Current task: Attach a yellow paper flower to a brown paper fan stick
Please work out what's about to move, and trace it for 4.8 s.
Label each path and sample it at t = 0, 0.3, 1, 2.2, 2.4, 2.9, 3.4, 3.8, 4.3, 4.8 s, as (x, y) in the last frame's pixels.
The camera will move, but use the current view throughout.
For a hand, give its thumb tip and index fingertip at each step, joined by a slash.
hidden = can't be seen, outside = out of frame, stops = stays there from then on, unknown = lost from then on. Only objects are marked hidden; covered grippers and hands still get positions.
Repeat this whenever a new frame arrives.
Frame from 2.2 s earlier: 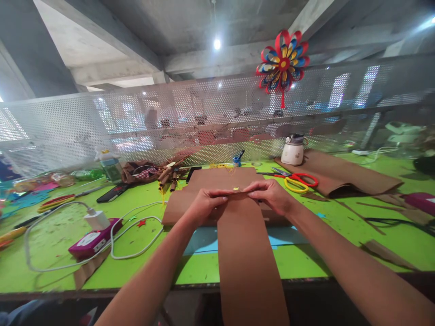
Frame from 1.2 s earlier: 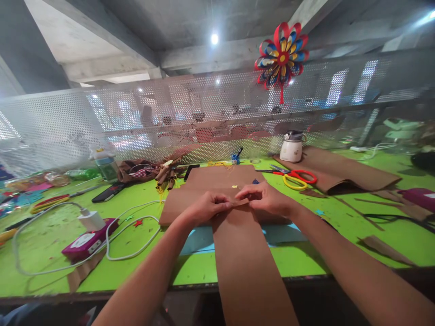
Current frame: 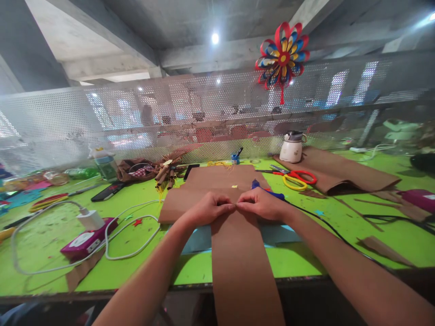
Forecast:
long brown paper strip: (243, 265) (249, 266) (259, 264) (251, 263) (254, 262) (254, 262) (253, 263) (249, 260) (258, 262) (253, 273)
left hand: (235, 207)/(234, 213) (234, 206)/(228, 217) (232, 204)/(225, 216) (225, 201)/(220, 207) (226, 200)/(221, 205) (225, 199)/(219, 211) (226, 201)/(218, 209) (223, 197)/(224, 202) (233, 204)/(229, 209) (229, 199)/(231, 201)
right hand: (238, 206)/(239, 213) (239, 205)/(242, 210) (244, 196)/(249, 200) (248, 191)/(256, 199) (246, 191)/(255, 200) (248, 192)/(254, 199) (247, 194)/(253, 199) (251, 181)/(249, 188) (244, 211)/(232, 201) (241, 197)/(241, 206)

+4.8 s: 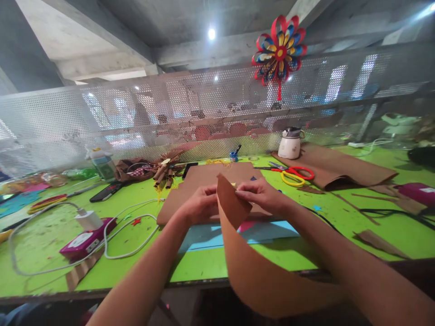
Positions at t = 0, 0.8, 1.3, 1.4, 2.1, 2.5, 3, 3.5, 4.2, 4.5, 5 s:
long brown paper strip: (250, 270) (219, 256) (231, 256) (233, 256) (229, 258) (237, 259) (242, 260) (237, 262) stops
left hand: (226, 197)/(228, 200) (220, 190)/(219, 192) (222, 200)/(222, 198) (222, 200)/(222, 198) (223, 201)/(227, 202) (228, 197)/(230, 206) (230, 201)/(232, 207) (230, 202)/(233, 209) (229, 204)/(229, 214) (229, 204)/(228, 213) (229, 202)/(222, 213)
right hand: (238, 195)/(238, 204) (234, 194)/(231, 193) (235, 197)/(233, 197) (235, 198)/(231, 195) (237, 199)/(230, 197) (236, 199)/(228, 196) (236, 199)/(229, 197) (235, 195)/(239, 205) (233, 201)/(236, 206) stops

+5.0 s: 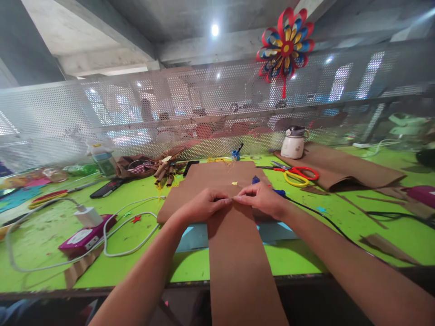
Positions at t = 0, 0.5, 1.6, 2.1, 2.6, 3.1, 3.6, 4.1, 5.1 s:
right hand: (235, 200)/(236, 205) (236, 198)/(236, 205) (236, 196)/(245, 207) (235, 200)/(235, 204) (235, 199)/(239, 207) (237, 200)/(236, 204) stops

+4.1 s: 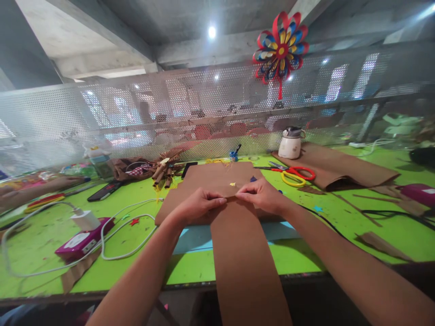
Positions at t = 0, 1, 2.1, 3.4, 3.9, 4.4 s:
right hand: (238, 197)/(237, 203) (235, 198)/(234, 203) (241, 195)/(239, 201) (240, 195)/(247, 203) (241, 193)/(248, 202) (239, 202)/(237, 206)

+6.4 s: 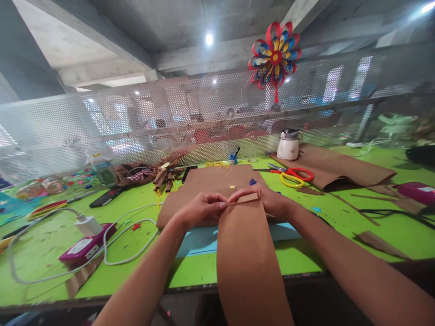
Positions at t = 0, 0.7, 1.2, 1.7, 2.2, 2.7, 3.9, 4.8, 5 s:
long brown paper strip: (249, 260) (278, 269) (246, 269) (249, 264) (246, 264) (246, 267) (254, 260) (258, 261) (260, 261)
left hand: (227, 205)/(229, 208) (224, 192)/(227, 200) (234, 211)/(233, 213) (227, 207)/(227, 205) (223, 206)/(227, 201) (229, 204)/(224, 217) (231, 203)/(235, 203) (232, 202)/(234, 207) (233, 203)/(236, 206)
right hand: (241, 211)/(228, 202) (238, 199)/(232, 202) (235, 210)/(233, 212) (243, 204)/(236, 200) (242, 200)/(237, 198) (238, 201)/(232, 203) (237, 201)/(240, 202) stops

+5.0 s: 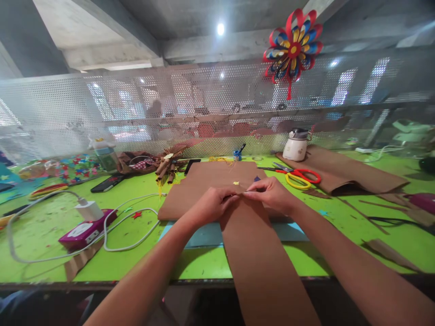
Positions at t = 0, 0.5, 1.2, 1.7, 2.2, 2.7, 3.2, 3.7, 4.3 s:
long brown paper strip: (263, 260) (260, 262) (258, 265) (259, 265) (259, 265) (253, 264) (244, 263) (230, 261) (217, 259)
left hand: (238, 199)/(240, 202) (237, 199)/(234, 207) (234, 200)/(227, 209) (230, 202)/(226, 211) (231, 199)/(226, 211) (232, 197)/(226, 208) (235, 202)/(233, 210) (229, 199)/(222, 208) (226, 195)/(225, 200)
right hand: (244, 196)/(245, 200) (241, 196)/(242, 201) (245, 194)/(249, 203) (248, 197)/(248, 201) (246, 197)/(246, 204) (245, 197)/(244, 203) (239, 202)/(239, 209) (242, 201)/(248, 210) (249, 204)/(244, 209)

